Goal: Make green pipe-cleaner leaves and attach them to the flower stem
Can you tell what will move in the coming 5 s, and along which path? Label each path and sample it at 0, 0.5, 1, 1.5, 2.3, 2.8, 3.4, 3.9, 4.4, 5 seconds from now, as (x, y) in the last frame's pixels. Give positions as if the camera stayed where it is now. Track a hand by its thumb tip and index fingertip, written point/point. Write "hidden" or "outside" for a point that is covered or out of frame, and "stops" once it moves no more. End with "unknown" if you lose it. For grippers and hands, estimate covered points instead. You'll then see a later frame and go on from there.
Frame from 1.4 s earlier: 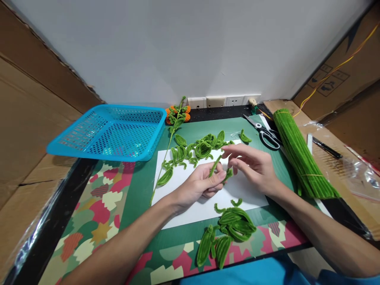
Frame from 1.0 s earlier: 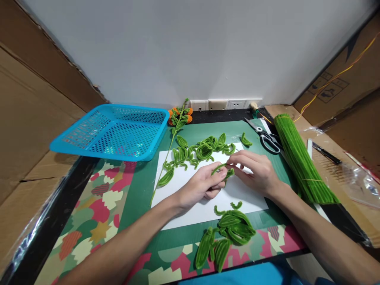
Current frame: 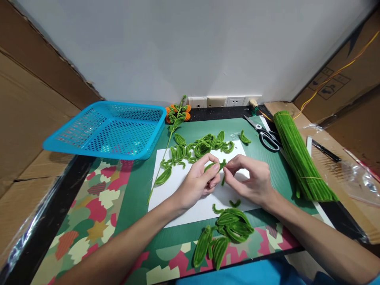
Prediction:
right hand: (228, 169)/(229, 173) (226, 170)/(232, 180) (230, 171)/(235, 182) (230, 171)/(233, 182) (228, 171)/(229, 176) (228, 170)/(230, 178) (225, 166)/(225, 166) (226, 167)/(225, 169) (229, 166)/(220, 165) (226, 162)/(219, 163)

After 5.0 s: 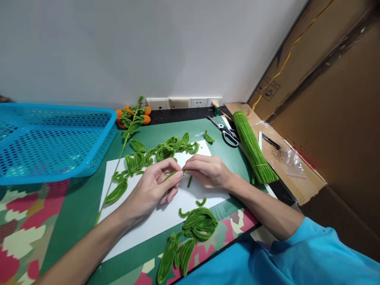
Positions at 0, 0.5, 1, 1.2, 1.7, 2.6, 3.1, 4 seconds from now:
green pipe-cleaner leaf: (172, 174) (173, 175) (171, 178) (171, 178) (172, 176) (168, 179) (167, 176) (167, 184)
left hand: (187, 174)/(180, 178) (187, 173)/(183, 180) (185, 176)/(179, 184) (184, 179)/(177, 187) (186, 176)/(183, 180) (186, 177)/(182, 178) (185, 172)/(181, 176) (187, 183)/(186, 186)
right hand: (188, 169)/(181, 171) (186, 175)/(183, 176) (187, 179)/(184, 186) (187, 178)/(185, 188) (188, 176)/(186, 180) (189, 172)/(185, 175) (188, 173)/(185, 177) (186, 180)/(189, 185)

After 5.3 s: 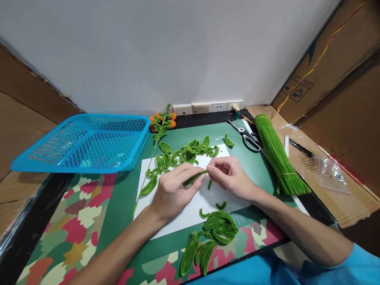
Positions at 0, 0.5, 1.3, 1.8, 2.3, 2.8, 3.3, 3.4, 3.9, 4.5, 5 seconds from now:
green pipe-cleaner leaf: (194, 178) (196, 174) (193, 181) (192, 179) (191, 178) (195, 174) (193, 180) (193, 181) (192, 188) (192, 174) (195, 172)
left hand: (201, 175)/(205, 172) (209, 171)/(205, 185) (211, 178)/(207, 184) (200, 183)/(204, 188) (207, 171)/(207, 177) (208, 171)/(207, 181) (209, 180)/(206, 194) (209, 183)/(207, 198) (207, 183)/(210, 195) (207, 172)/(207, 172) (207, 169)/(205, 174)
right hand: (204, 171)/(213, 180) (213, 175)/(210, 180) (211, 177)/(213, 184) (200, 173)/(213, 184) (203, 171)/(212, 179) (208, 168)/(214, 177) (209, 181)/(208, 186) (210, 183)/(209, 190) (205, 180)/(212, 190) (204, 167)/(212, 174) (208, 164)/(213, 174)

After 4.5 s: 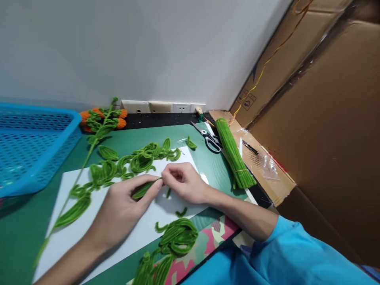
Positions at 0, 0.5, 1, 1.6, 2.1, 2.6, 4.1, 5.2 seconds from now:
green pipe-cleaner leaf: (143, 190) (148, 187) (156, 184) (164, 185) (165, 188) (165, 193) (160, 189) (163, 195)
left hand: (164, 184)/(165, 184) (163, 181)/(162, 187) (166, 186)/(161, 188) (163, 186)/(160, 199) (170, 199)/(157, 204) (174, 215)/(157, 214) (157, 187)/(158, 192) (165, 198)/(162, 203)
right hand: (160, 179)/(170, 187) (164, 176)/(171, 186) (160, 180)/(172, 189) (166, 170)/(181, 184) (175, 177)/(163, 175) (171, 179)/(162, 180) (165, 192)/(161, 190) (161, 189)/(170, 201)

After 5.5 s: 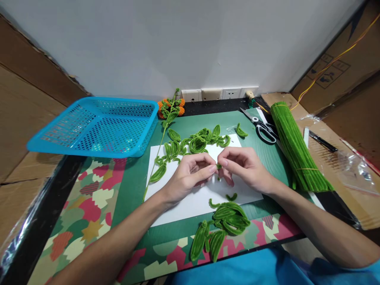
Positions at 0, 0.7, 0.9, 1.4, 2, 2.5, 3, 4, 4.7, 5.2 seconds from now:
green pipe-cleaner leaf: (218, 166) (220, 166) (216, 164) (214, 176) (206, 165) (210, 161) (219, 160) (219, 165) stops
left hand: (221, 168)/(216, 174) (222, 168)/(218, 174) (219, 163)/(214, 172) (220, 170)/(214, 183) (216, 164)/(217, 167) (218, 164)/(218, 164) (219, 161)/(220, 167) (227, 174)/(214, 171) (229, 177)/(216, 177) (228, 180)/(216, 176)
right hand: (218, 165)/(220, 171) (220, 163)/(225, 174) (222, 166)/(217, 168) (224, 174)/(219, 176) (217, 159)/(221, 169) (220, 161)/(220, 165) (224, 150)/(227, 161) (227, 158)/(216, 160) (226, 160)/(214, 158) (223, 163)/(212, 162)

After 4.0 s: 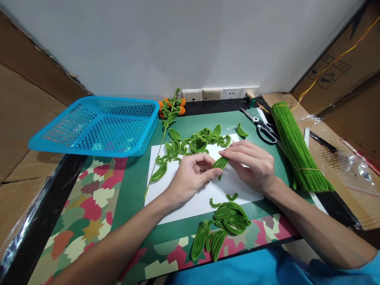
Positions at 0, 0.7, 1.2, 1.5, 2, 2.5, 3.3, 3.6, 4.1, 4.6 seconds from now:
green pipe-cleaner leaf: (220, 164) (220, 164) (219, 166) (219, 164) (218, 166) (215, 155) (216, 156) (218, 155) (216, 154) (216, 158)
left hand: (228, 173)/(215, 170) (229, 176)/(217, 177) (229, 179)/(217, 176) (230, 178)/(216, 180) (231, 178)/(217, 181) (224, 166)/(218, 165) (220, 164)/(215, 164) (218, 159)/(214, 160) (221, 164)/(212, 163) (215, 158)/(213, 160)
right hand: (228, 158)/(217, 159) (227, 160)/(215, 157) (224, 163)/(213, 161) (225, 158)/(210, 156) (223, 161)/(211, 160) (217, 159)/(219, 159) (215, 162)/(221, 165) (217, 159)/(221, 158) (214, 162)/(220, 167) (214, 162)/(219, 168)

